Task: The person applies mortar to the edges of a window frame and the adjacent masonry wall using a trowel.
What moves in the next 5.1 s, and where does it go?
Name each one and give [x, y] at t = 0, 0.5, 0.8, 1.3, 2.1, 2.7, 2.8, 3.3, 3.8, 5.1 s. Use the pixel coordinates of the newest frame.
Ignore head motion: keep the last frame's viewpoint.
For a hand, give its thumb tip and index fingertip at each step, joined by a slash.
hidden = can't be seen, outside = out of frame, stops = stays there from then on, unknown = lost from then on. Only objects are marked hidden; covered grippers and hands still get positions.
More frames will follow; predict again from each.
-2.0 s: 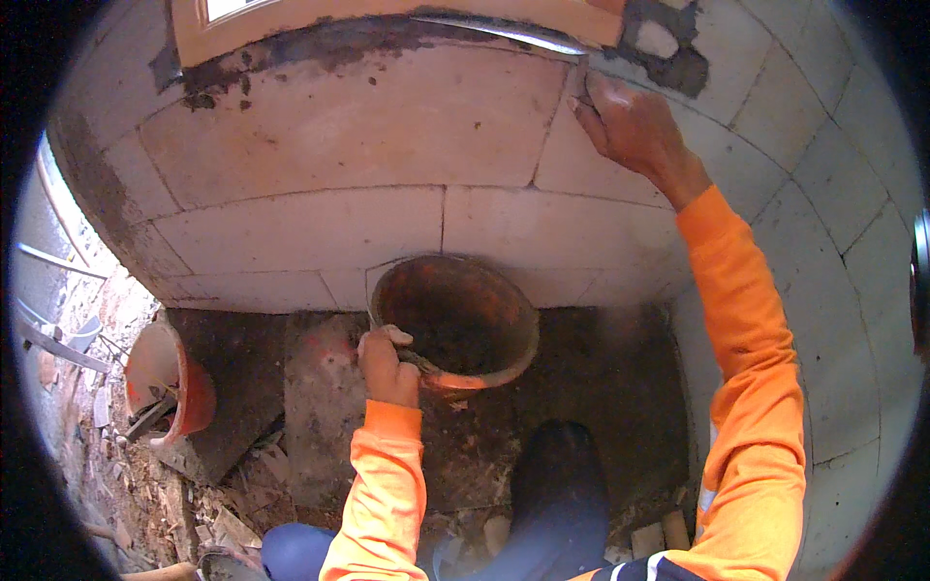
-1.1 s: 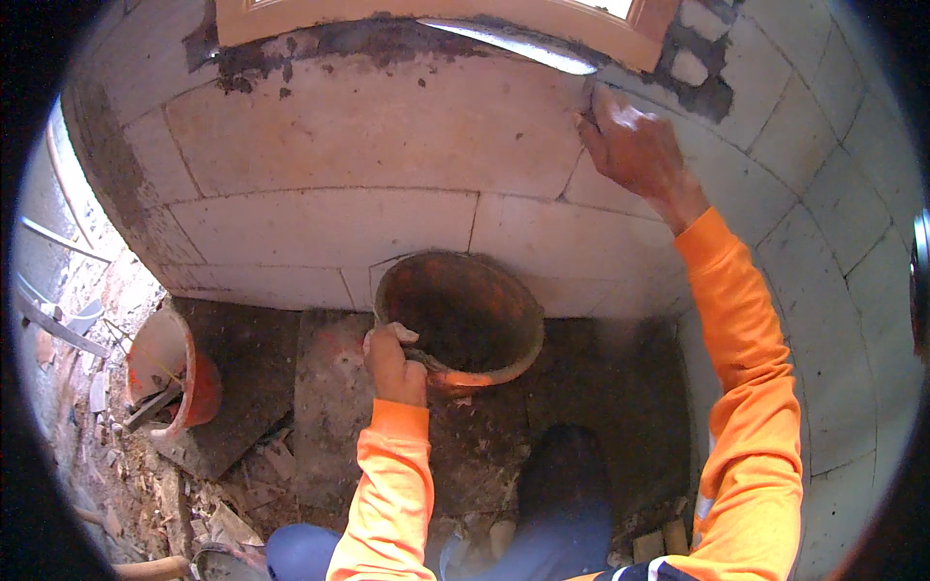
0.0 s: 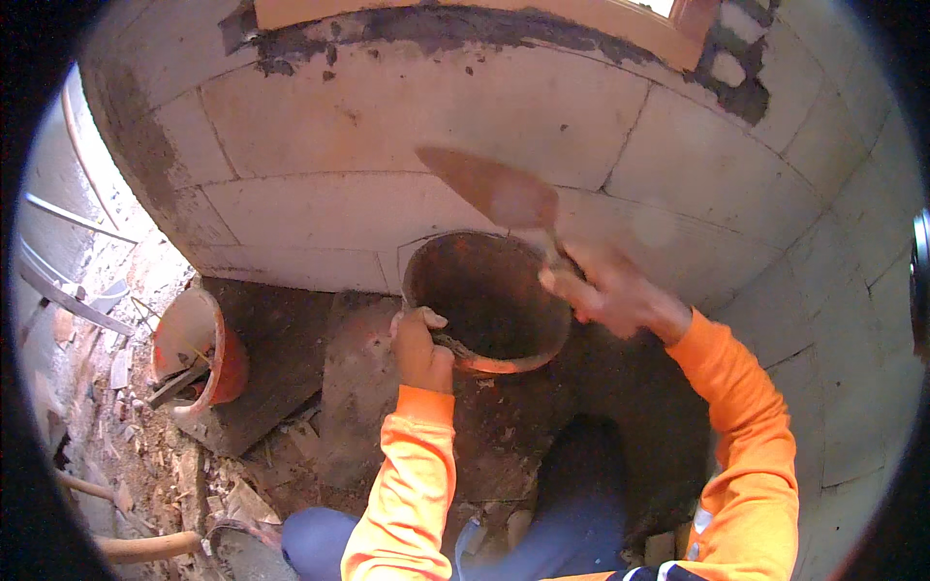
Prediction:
pointed steel trowel with wooden handle: [516, 200] [557, 90] [610, 102] [648, 206] [478, 74] [463, 319] [425, 313] [309, 389] [217, 264] [51, 329]
mortar-coated orange bucket with wire handle: [487, 301] [492, 311] [488, 321] [496, 324] [460, 325] [409, 327] [380, 332] [266, 350] [147, 324] hidden
left hand: [437, 351]/[436, 325] [437, 355]/[439, 329] [436, 364]/[436, 337] [442, 365]/[442, 341] [411, 335]/[410, 334] [377, 328]/[369, 313] [365, 336]/[354, 324] [239, 393]/[221, 397] [104, 413]/[88, 393] unknown
right hand: [552, 280]/[565, 283] [560, 144]/[573, 150] [623, 148]/[633, 175] [664, 259]/[657, 280] [487, 131]/[506, 123] [512, 338]/[514, 309] [463, 334]/[457, 300] [365, 409]/[360, 390] [280, 362]/[265, 295] [85, 488]/[60, 379]

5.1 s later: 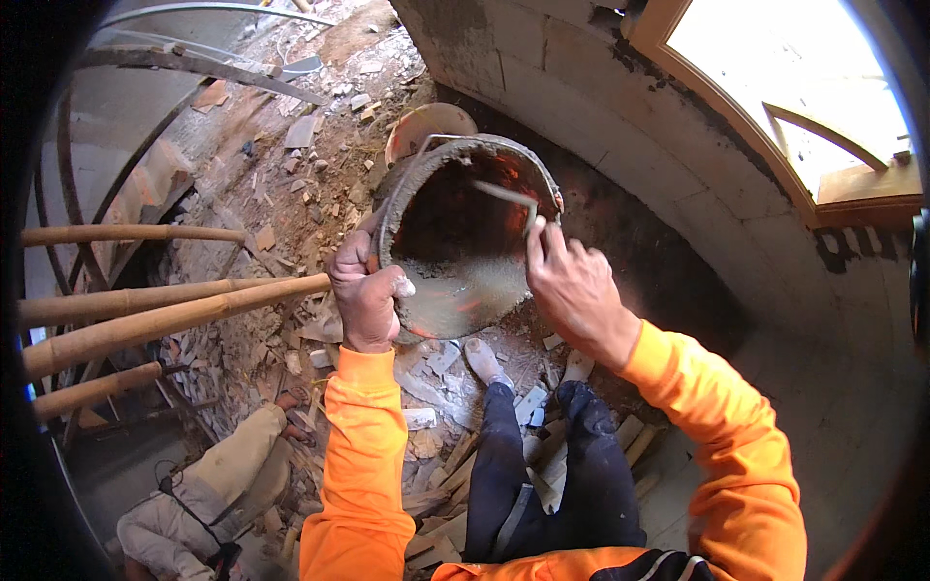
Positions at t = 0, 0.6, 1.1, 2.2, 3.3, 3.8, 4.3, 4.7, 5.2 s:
pointed steel trowel with wooden handle: [514, 198] [443, 238] [443, 249] [461, 251] [597, 133] [648, 54] [603, 79] [629, 84] [650, 108]
mortar-coated orange bucket with wire handle: [465, 235] [414, 203] [434, 195] [421, 203] [451, 247] [457, 258] [479, 268] [475, 281] [470, 294]
left hand: [396, 273]/[381, 276] [357, 243]/[326, 245] [329, 271]/[298, 257] [353, 266]/[326, 274] [409, 286]/[401, 247] [413, 296]/[408, 268] [432, 305]/[429, 278] [430, 315]/[425, 276] [427, 325]/[422, 293]
right hand: [544, 275]/[539, 231] [471, 300]/[475, 280] [467, 319]/[472, 318] [511, 327]/[522, 281] [689, 146]/[671, 150] [704, 51]/[690, 60] [638, 108]/[644, 104] [660, 120]/[665, 115] [684, 147]/[692, 136]

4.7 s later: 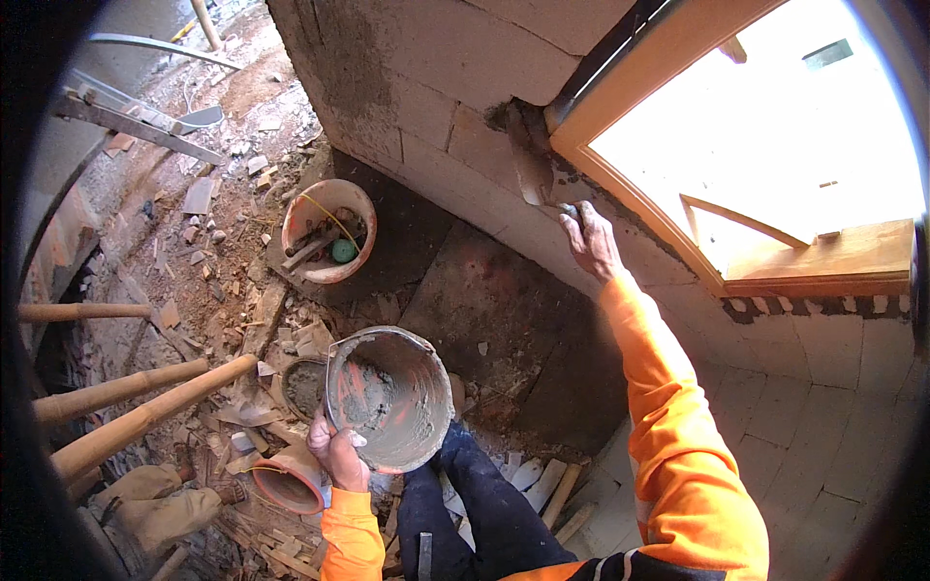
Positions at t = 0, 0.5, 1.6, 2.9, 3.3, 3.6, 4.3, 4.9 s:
pointed steel trowel with wooden handle: [535, 177] [555, 204] [491, 235] [520, 187] [575, 243] [546, 392] hidden hidden
mortar-coated orange bucket with wire handle: [388, 398] [385, 411] [353, 435] [290, 388] [319, 402] [355, 402] [486, 311] [508, 302]
left hand: [352, 435]/[339, 398] [351, 445]/[340, 415] [314, 465]/[306, 445] [251, 405]/[246, 371] [279, 412]/[273, 391] [319, 406]/[313, 385] [490, 288]/[486, 282] [524, 266]/[518, 268]
right hand: [566, 217]/[570, 208] [589, 245]/[598, 231] [490, 281]/[483, 287] [516, 245]/[533, 236] [560, 292]/[574, 284] [539, 405]/[541, 409] [583, 380]/[588, 381] [564, 350]/[568, 348]

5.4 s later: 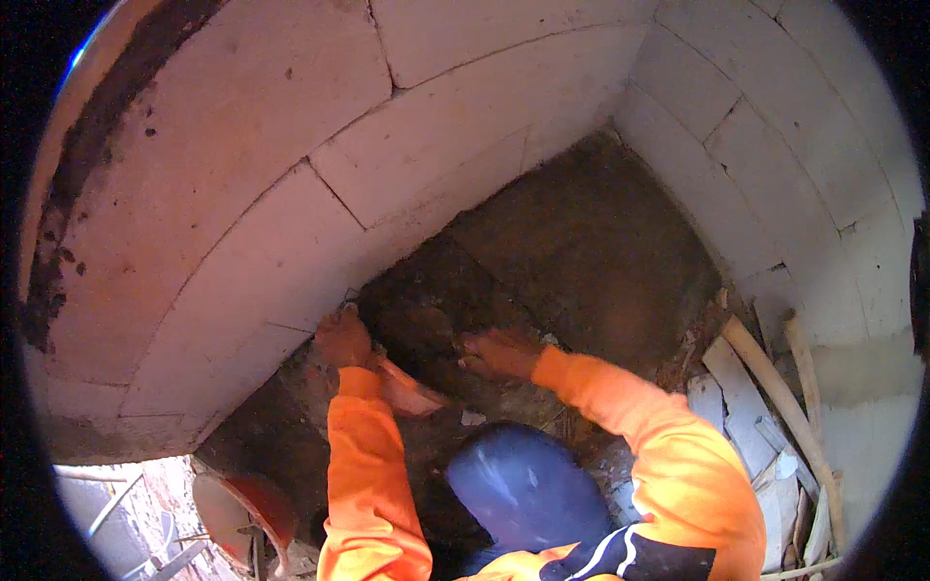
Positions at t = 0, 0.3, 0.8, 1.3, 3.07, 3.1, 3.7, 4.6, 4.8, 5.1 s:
pointed steel trowel with wooden handle: [433, 331] hidden hidden hidden [436, 303] [432, 305] [420, 268] [528, 330] [550, 342] [520, 364]
mortar-coated orange bucket with wire handle: [395, 356] [407, 363] [413, 366] [361, 396] [341, 444] [344, 446] [350, 441] [394, 550] [411, 552] [416, 556]
left hand: [351, 309]/[344, 314] [360, 317]/[350, 321] [379, 314]/[372, 317] [289, 386]/[296, 384] [288, 470]/[290, 470] [292, 475]/[294, 476] [322, 472]/[318, 472] outside outside outside
right hand: [478, 346]/[480, 343] [586, 339]/[590, 323] [543, 378]/[551, 367] [538, 338]/[543, 332] [451, 322]/[469, 315] [446, 319]/[465, 312] [446, 265]/[459, 242] [452, 375]/[459, 365] [548, 382]/[550, 378] [508, 402]/[512, 400]

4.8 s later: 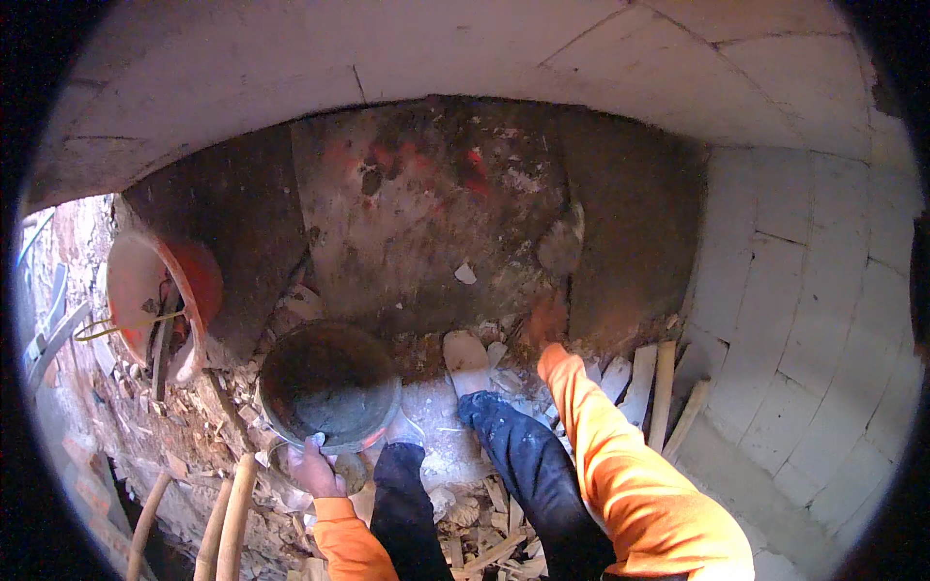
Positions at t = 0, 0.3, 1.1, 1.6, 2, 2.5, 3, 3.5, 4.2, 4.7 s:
pointed steel trowel with wooden handle: [558, 251] [514, 248] [414, 273] [409, 169] [436, 170] [477, 114] [377, 360] [346, 484] [339, 455] [333, 461]
mortar-coated orange bucket with wire handle: [330, 385] [338, 392] [332, 367] [345, 383] [358, 377] [376, 373] [356, 413] [373, 523] [414, 526] [417, 520]
left hand: [312, 436]/[303, 428] [320, 440]/[313, 434] [312, 415]/[308, 414] [327, 434]/[317, 427] [340, 430]/[332, 422] [357, 427]/[350, 417] [356, 450]/[342, 436] [403, 555]/[383, 547] [448, 553]/[442, 549] [455, 544]/[444, 542]
right hand: [537, 282]/[535, 279] [485, 274]/[485, 273] [451, 291]/[450, 272] [421, 218]/[424, 218] [474, 209]/[484, 202] [508, 143]/[517, 126] [459, 357]/[413, 344] [401, 515]/[374, 485] [356, 460]/[365, 459] [346, 466]/[353, 462]

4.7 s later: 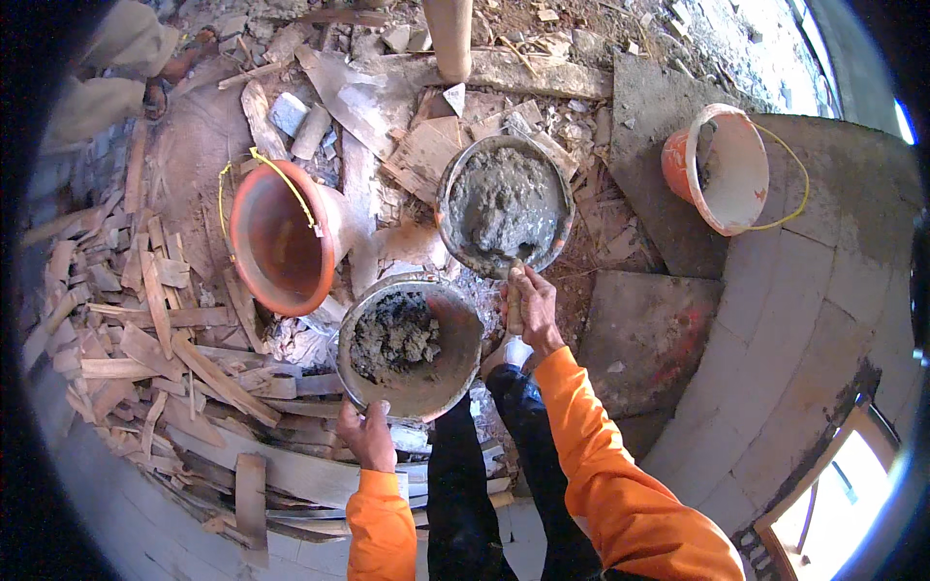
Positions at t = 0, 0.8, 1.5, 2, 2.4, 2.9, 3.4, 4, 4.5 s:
pointed steel trowel with wooden handle: [514, 247] [515, 242] [481, 282] [405, 334] [358, 352] [323, 368] [405, 321] [755, 482] hidden
mortar-coated orange bucket with wire handle: [410, 346] [397, 338] [418, 298] [398, 330] [346, 368] [317, 383] [378, 334] [805, 422] hidden
left hand: [380, 404]/[371, 386] [362, 384]/[358, 371] [385, 343]/[384, 329] [376, 385]/[359, 357] [336, 419]/[337, 413] [317, 433]/[319, 433] [353, 419]/[351, 408] [725, 522]/[779, 407] unknown
right hand: [517, 269]/[509, 272] [519, 265]/[516, 257] [531, 354]/[520, 316] [485, 404]/[458, 382] [398, 357]/[395, 343] [286, 297]/[299, 306] [535, 356]/[513, 309] [746, 538]/[757, 489] [818, 556]/[853, 507]

